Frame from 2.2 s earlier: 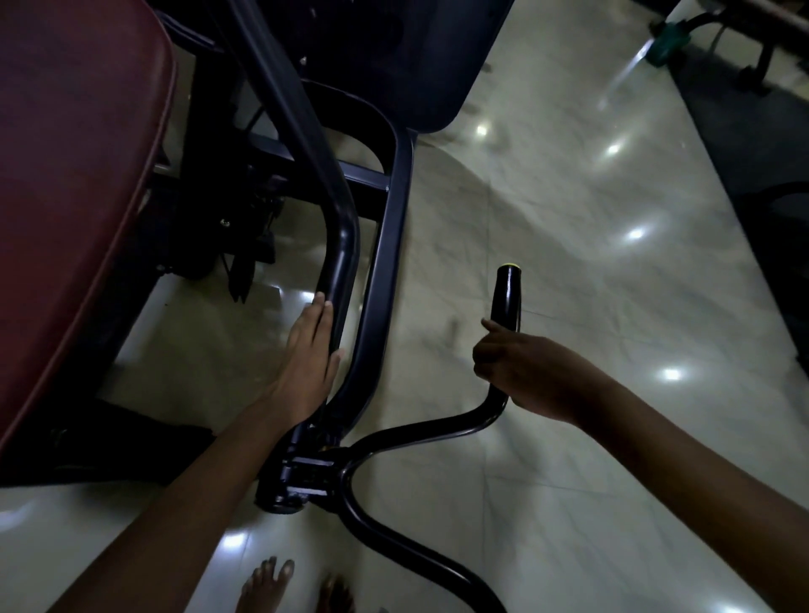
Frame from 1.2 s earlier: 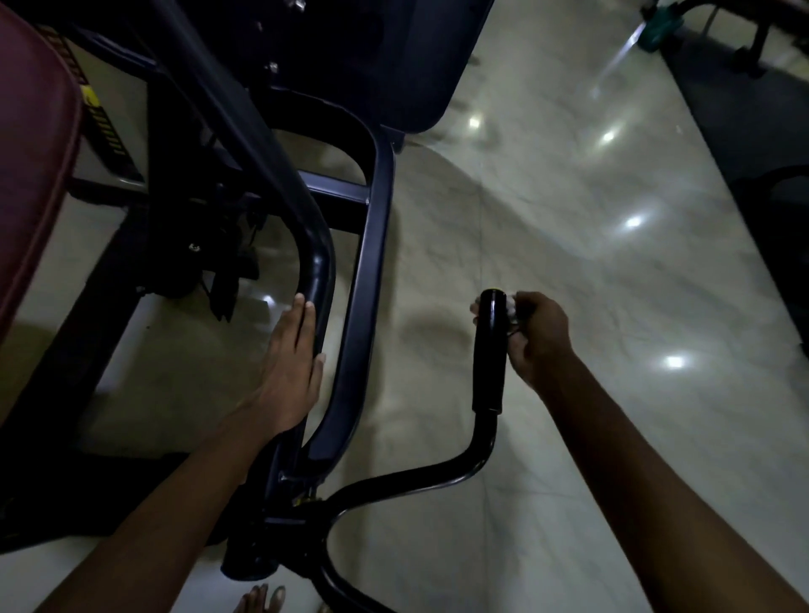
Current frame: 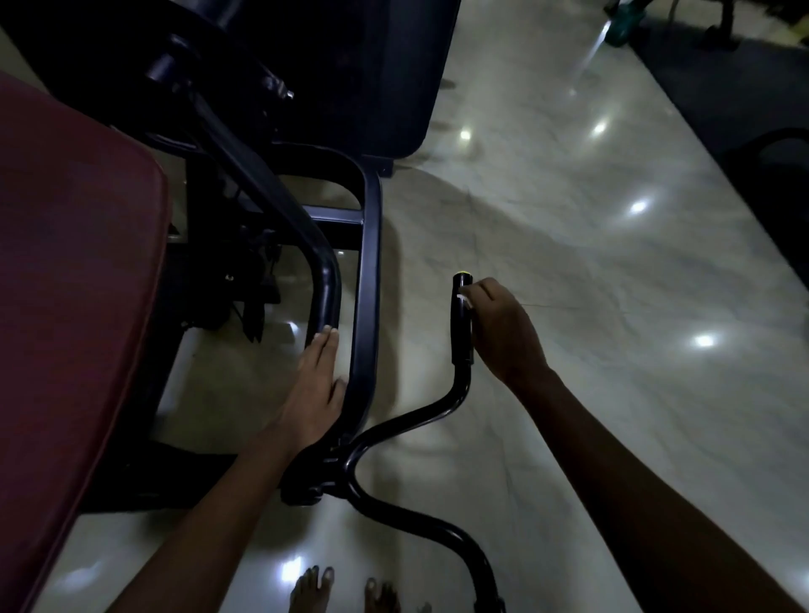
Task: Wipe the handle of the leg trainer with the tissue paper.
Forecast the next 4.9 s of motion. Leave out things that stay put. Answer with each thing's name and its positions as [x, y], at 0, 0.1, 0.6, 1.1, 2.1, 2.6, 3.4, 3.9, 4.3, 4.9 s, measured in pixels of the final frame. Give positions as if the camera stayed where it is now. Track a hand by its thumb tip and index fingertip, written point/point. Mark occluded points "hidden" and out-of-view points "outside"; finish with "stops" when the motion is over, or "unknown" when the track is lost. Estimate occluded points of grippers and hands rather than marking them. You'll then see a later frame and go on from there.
white tissue paper: [463, 298] [456, 294] [474, 328] [463, 402] [472, 522] [477, 582] outside outside outside outside
left hand: [341, 371]/[332, 325] [346, 375]/[333, 325] [336, 431]/[328, 373] [346, 464]/[338, 403] [342, 452]/[328, 411] [348, 458]/[332, 414] [349, 477]/[329, 426] stops
right hand: [470, 311]/[465, 304] [471, 310]/[463, 299] [496, 348]/[481, 337] [491, 421]/[475, 407] [468, 600]/[479, 551] outside/[481, 582] outside/[489, 594] outside outside outside

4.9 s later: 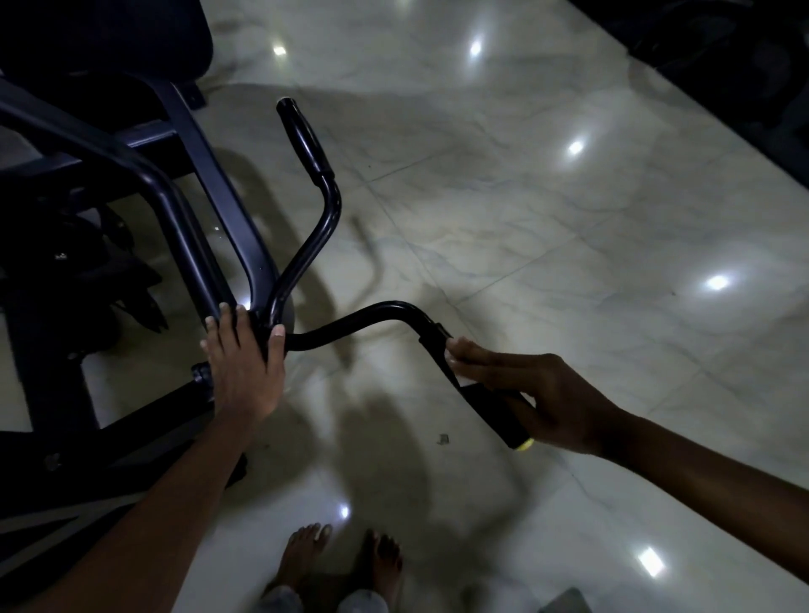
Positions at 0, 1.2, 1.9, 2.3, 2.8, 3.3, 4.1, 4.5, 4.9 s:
white tissue paper: [460, 373] [493, 413] [436, 345] [449, 332] [466, 348] [484, 370] [501, 392] [448, 331] hidden
right hand: [487, 381]/[455, 350] [532, 413]/[492, 396] [467, 356]/[431, 323] [456, 338]/[443, 320] [478, 354]/[460, 334] [490, 377]/[473, 350] [512, 405]/[493, 376] [449, 335]/[441, 321] [448, 376]/[429, 372]

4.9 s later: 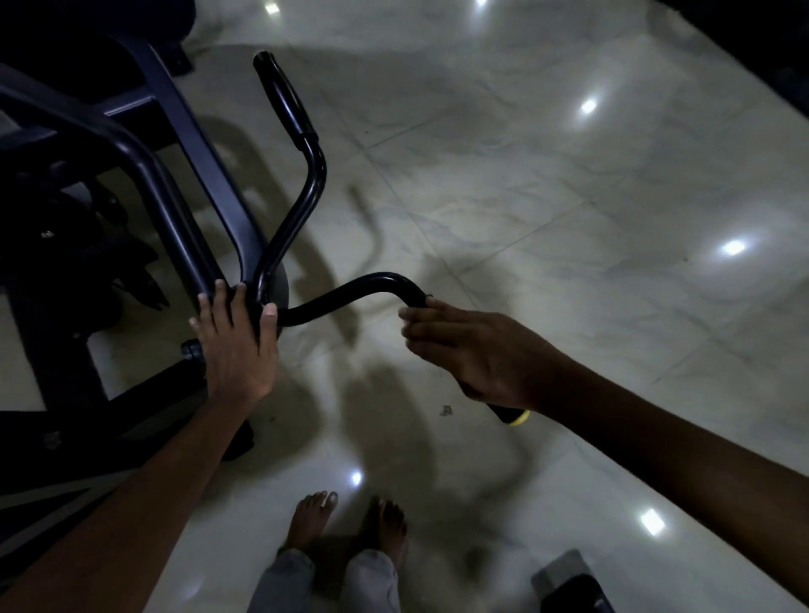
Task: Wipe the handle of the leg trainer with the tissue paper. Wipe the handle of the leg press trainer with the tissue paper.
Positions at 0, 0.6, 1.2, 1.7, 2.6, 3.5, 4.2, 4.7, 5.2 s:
left hand: [266, 305]/[238, 289] [267, 306]/[239, 290] [268, 307]/[240, 290] [285, 262]/[265, 228] unknown
right hand: [440, 350]/[421, 346] [449, 402]/[464, 389] [450, 351]/[418, 324] [481, 222]/[454, 207] unknown

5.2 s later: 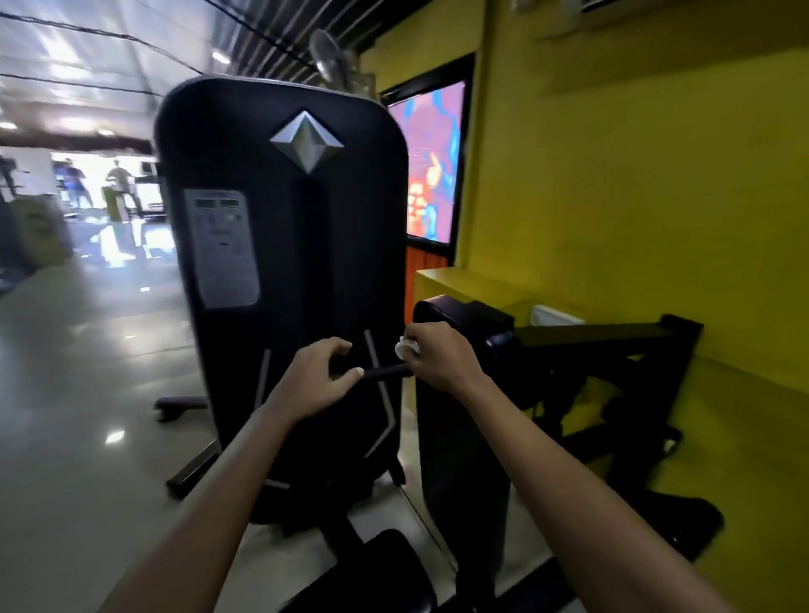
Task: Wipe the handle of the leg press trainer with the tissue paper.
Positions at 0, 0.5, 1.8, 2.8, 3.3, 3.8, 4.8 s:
white tissue paper: [406, 348] [478, 390] [557, 543] [622, 516] [634, 529] [617, 526] [594, 542]
left hand: [360, 369]/[351, 343] [411, 396]/[409, 364] [479, 413]/[491, 361] [499, 388]/[502, 341] [499, 388]/[502, 341] [501, 392]/[498, 339] [492, 391]/[499, 339]
right hand: [402, 343]/[412, 347] [474, 383]/[483, 387] [571, 541]/[559, 571] [624, 536]/[620, 537] [632, 547]/[627, 543] [620, 554]/[612, 549] [592, 561]/[590, 554]

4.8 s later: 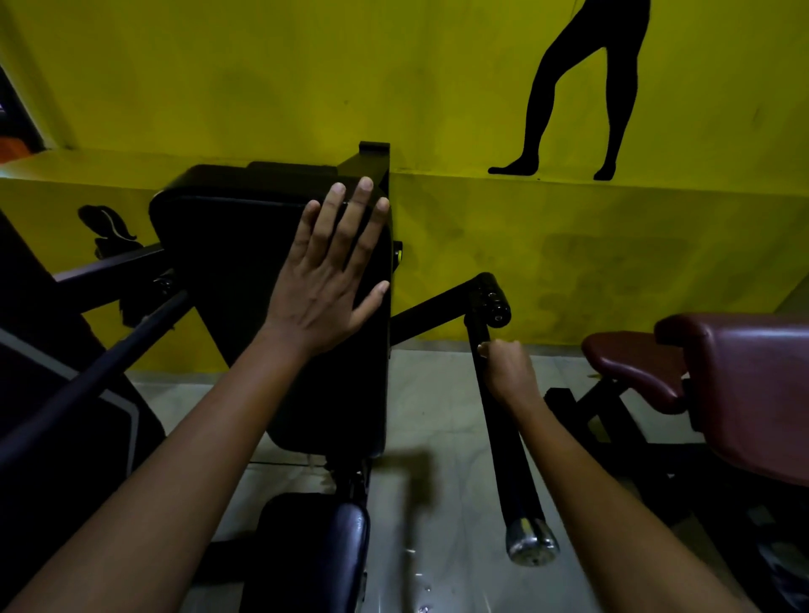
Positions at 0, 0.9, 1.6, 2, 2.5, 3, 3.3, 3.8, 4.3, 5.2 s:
white tissue paper: [482, 348] [489, 373] [487, 388] [489, 395] [486, 411] [490, 407] [493, 416] [496, 442] hidden hidden
left hand: [387, 273]/[373, 196] [382, 282]/[374, 201] [377, 283]/[373, 202] [378, 283]/[374, 202] [381, 279]/[372, 201] [378, 312]/[369, 234] [366, 299]/[357, 218] [373, 300]/[358, 217] [374, 300]/[357, 217] [366, 297]/[356, 221]
right hand: [491, 361]/[481, 358] [505, 386]/[490, 376] [507, 395]/[487, 384] [510, 416]/[483, 397] [509, 428]/[482, 416] [515, 429]/[485, 412] [511, 431]/[488, 421] [514, 456]/[490, 449] [522, 505]/[498, 501] [486, 357]/[471, 352]

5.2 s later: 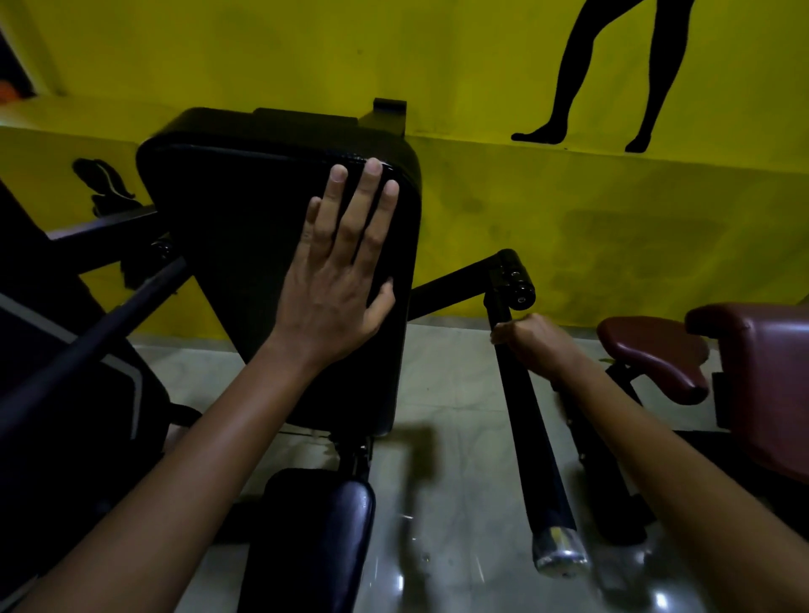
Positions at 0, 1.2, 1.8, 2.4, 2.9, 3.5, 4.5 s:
white tissue paper: hidden [509, 310] [516, 330] [515, 343] [522, 365] [530, 380] [557, 459]
left hand: [386, 274]/[380, 183] [393, 263]/[389, 159] [393, 267]/[389, 160] [397, 270]/[387, 170] stops
right hand: [508, 342]/[491, 335] [521, 320]/[516, 310] [526, 335]/[519, 328] [528, 350]/[522, 340] [533, 369]/[524, 361] [531, 383]/[518, 376] [559, 465]/[538, 452]

